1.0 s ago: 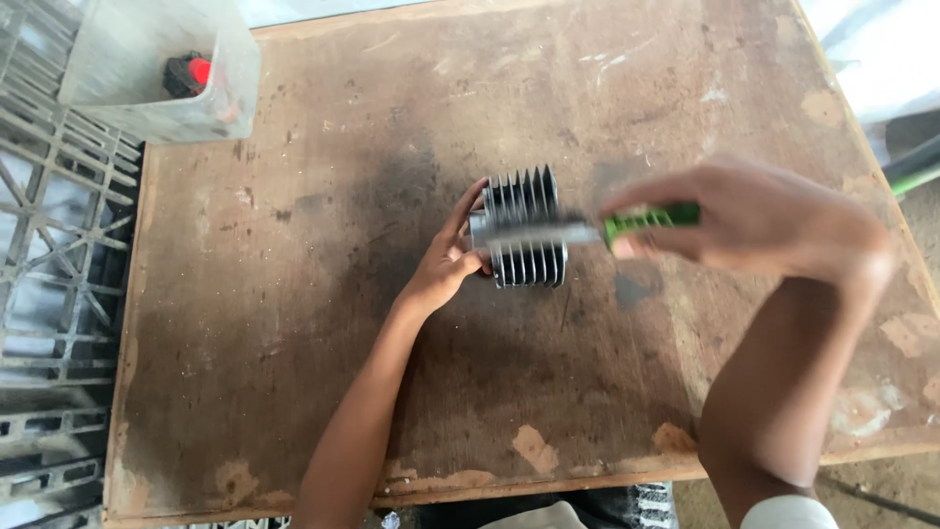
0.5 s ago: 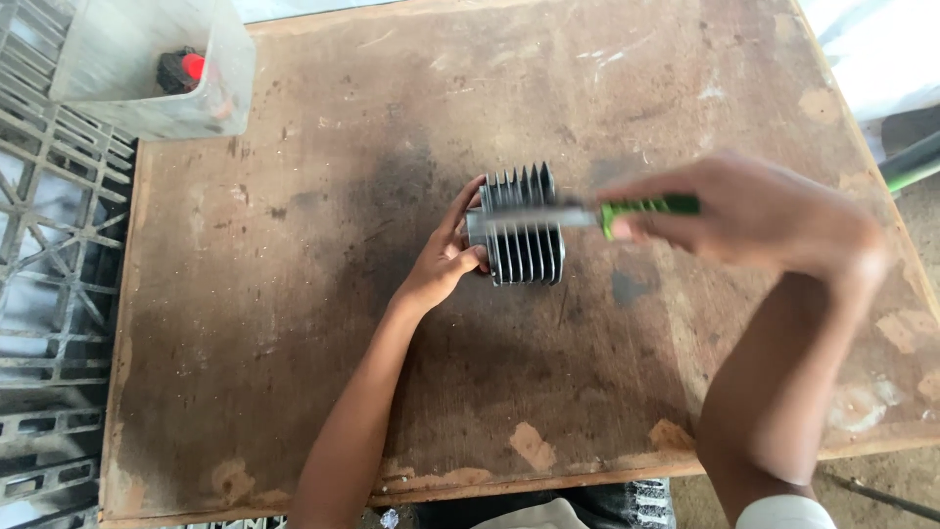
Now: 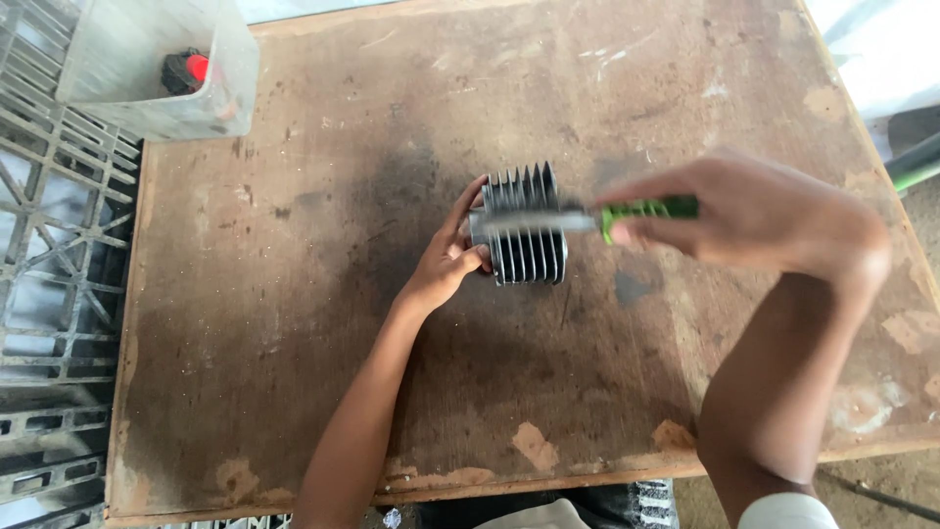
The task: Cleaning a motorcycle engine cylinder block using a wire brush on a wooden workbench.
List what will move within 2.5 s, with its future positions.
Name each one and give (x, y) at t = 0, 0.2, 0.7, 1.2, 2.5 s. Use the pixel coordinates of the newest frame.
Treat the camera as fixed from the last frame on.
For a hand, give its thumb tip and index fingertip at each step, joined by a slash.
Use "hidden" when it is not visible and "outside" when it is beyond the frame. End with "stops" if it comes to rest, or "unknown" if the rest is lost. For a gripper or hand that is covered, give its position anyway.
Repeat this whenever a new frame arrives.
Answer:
green-handled wire brush: (589, 220) (588, 206) (589, 221) (590, 215) (598, 242)
right hand: (620, 241)/(589, 224) (622, 226)/(588, 198) (619, 242)/(590, 226) (632, 234)/(589, 204) (644, 256)/(604, 239)

